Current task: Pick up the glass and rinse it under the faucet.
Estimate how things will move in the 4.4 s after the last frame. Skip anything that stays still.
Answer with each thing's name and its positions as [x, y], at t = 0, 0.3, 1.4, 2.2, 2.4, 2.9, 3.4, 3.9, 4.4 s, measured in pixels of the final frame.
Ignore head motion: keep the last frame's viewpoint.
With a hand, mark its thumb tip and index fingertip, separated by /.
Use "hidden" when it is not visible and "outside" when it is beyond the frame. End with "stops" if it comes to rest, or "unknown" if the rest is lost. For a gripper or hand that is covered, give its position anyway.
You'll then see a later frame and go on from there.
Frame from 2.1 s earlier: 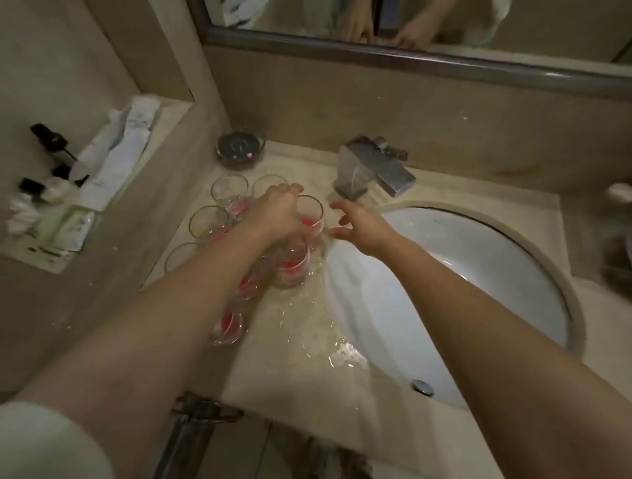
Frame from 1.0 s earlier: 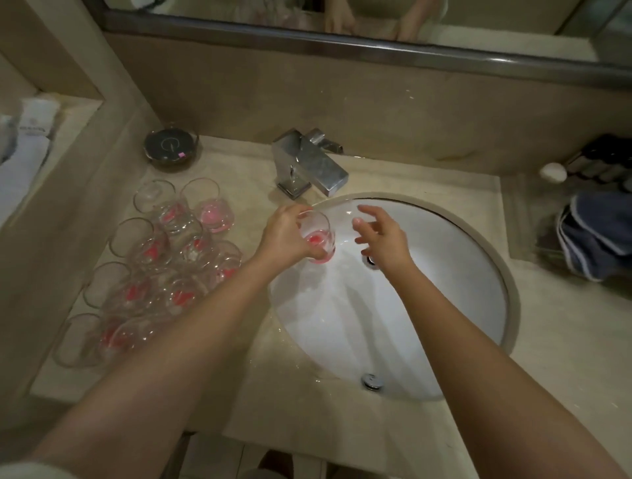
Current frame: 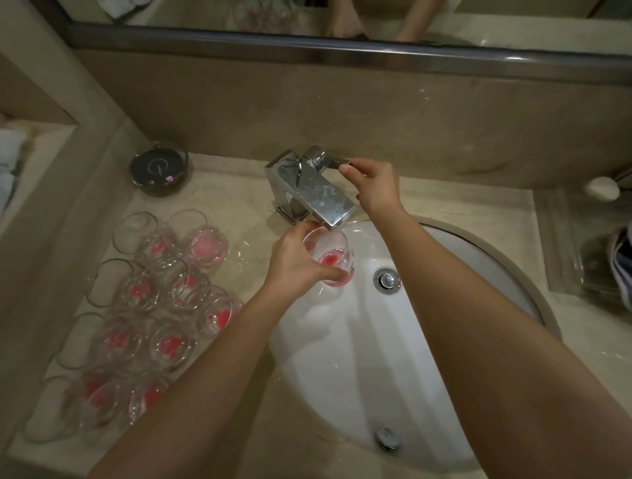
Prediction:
clear drinking glass: [331, 256] [331, 254] [357, 251] stops
left hand: [346, 274]/[326, 231] [345, 270]/[323, 227] [363, 246]/[372, 249] [368, 232]/[373, 233] [359, 232]/[362, 240] [361, 241]/[370, 244] [361, 242]/[363, 241] [361, 244]/[364, 243] [363, 247]/[367, 249]
right hand: [342, 166]/[340, 164] [341, 163]/[341, 165] [374, 225]/[353, 262] [369, 234]/[355, 257] [364, 235]/[353, 253] [369, 244]/[363, 246] [373, 234]/[360, 247] [360, 251]/[360, 238] [363, 247]/[358, 235]

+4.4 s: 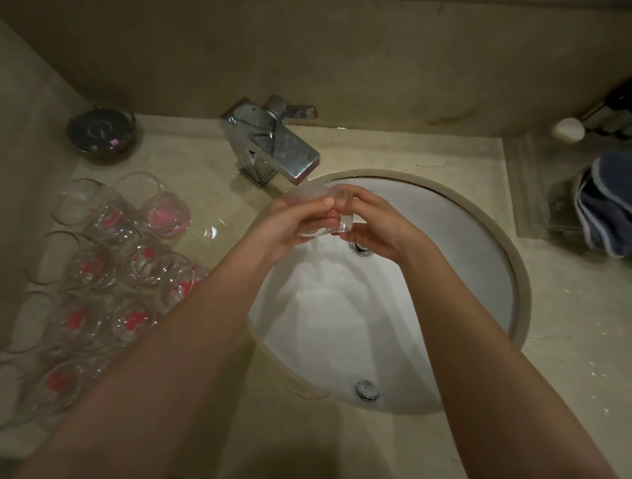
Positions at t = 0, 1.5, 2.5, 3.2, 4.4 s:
clear drinking glass: [324, 210] [309, 217] [315, 216] stops
left hand: [332, 203]/[336, 204] [321, 193]/[314, 198] [317, 191]/[319, 197] [316, 194]/[317, 196] [307, 198]/[317, 204]
right hand: [333, 203]/[327, 192] [320, 191]/[306, 215] [324, 197]/[317, 215] [329, 196]/[310, 214] [325, 188]/[309, 208]

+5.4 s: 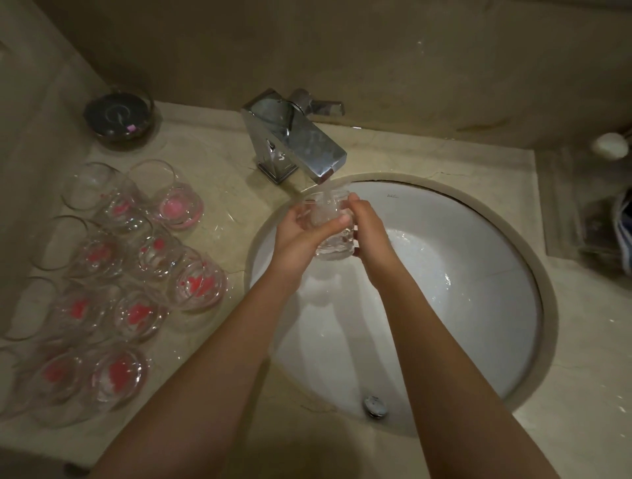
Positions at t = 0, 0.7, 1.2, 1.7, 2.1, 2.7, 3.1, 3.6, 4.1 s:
clear drinking glass: [331, 225] [323, 226] [336, 241] [352, 315] [380, 377] outside outside outside outside
left hand: [350, 222]/[327, 206] [351, 234]/[321, 205] [349, 234]/[336, 223] [353, 253]/[361, 284] [385, 288]/[367, 302] [603, 453]/outside outside outside outside
right hand: [345, 191]/[332, 206] [328, 112]/[339, 107] [361, 159]/[356, 148] [341, 251]/[348, 273] [373, 283]/[373, 287] [614, 452]/outside outside outside outside

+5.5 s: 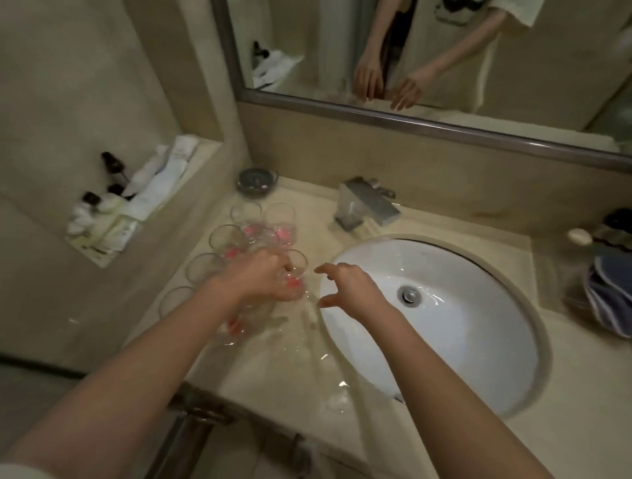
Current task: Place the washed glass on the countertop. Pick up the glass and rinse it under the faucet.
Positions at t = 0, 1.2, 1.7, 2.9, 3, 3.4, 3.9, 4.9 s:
clear drinking glass: [290, 275] [308, 280] [359, 277] [375, 259] [375, 259] [375, 255] [386, 263] [391, 261]
left hand: [302, 294]/[290, 271] [310, 289]/[309, 251] [363, 287]/[359, 256] [388, 258]/[375, 235] [388, 258]/[375, 236] [388, 254]/[374, 232] [391, 250]/[383, 237] [400, 247]/[407, 248]
right hand: [318, 304]/[316, 269] [311, 285]/[312, 252] [366, 274]/[371, 256] [392, 195]/[394, 194] [392, 195]/[394, 194] [394, 194]/[395, 195] [410, 242]/[381, 259] [414, 235]/[393, 254]

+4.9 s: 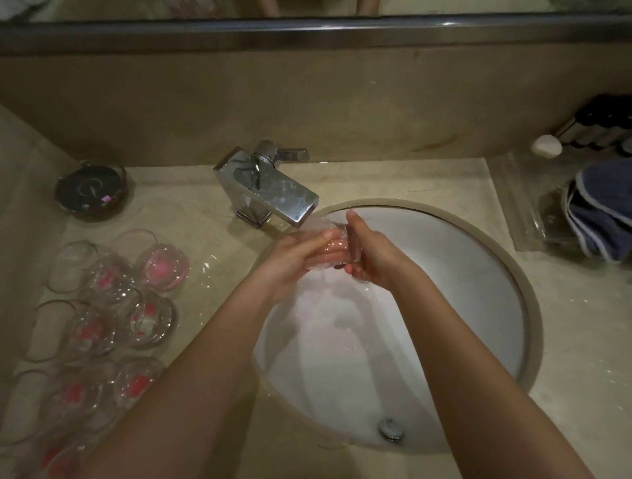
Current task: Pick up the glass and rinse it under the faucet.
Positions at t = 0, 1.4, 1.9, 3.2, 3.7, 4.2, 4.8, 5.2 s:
left hand: [333, 236]/[344, 234] [334, 245]/[339, 239] [338, 250]/[337, 233] [327, 238]/[330, 230] [325, 238]/[330, 234] [328, 240]/[333, 237] [333, 242]/[339, 239] [329, 238]/[336, 238]
right hand: [347, 211]/[328, 245] [333, 238]/[334, 229] [340, 231]/[326, 231] [336, 217]/[325, 249] [333, 227]/[330, 248] [344, 226]/[338, 254] [338, 236]/[333, 233] [337, 236]/[331, 240]

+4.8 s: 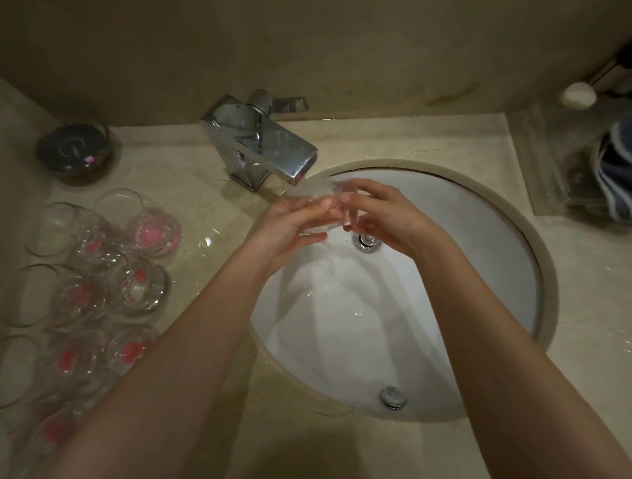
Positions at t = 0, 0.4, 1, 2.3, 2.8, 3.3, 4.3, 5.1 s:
clear drinking glass: [324, 204] [325, 211] [329, 206] [322, 216] [322, 213] [319, 219] [318, 219] [309, 216]
left hand: [335, 203]/[341, 201] [330, 199]/[337, 200] [319, 184]/[332, 192] [323, 200]/[312, 197] [322, 192]/[313, 190] [305, 195]/[311, 197] [299, 193]/[307, 196] [295, 194]/[293, 191]
right hand: [340, 198]/[334, 196] [339, 199]/[332, 204] [334, 211]/[337, 190] [340, 199]/[320, 217] [342, 179]/[318, 196] [317, 188]/[308, 204] [315, 186]/[311, 207] [308, 188]/[313, 208]

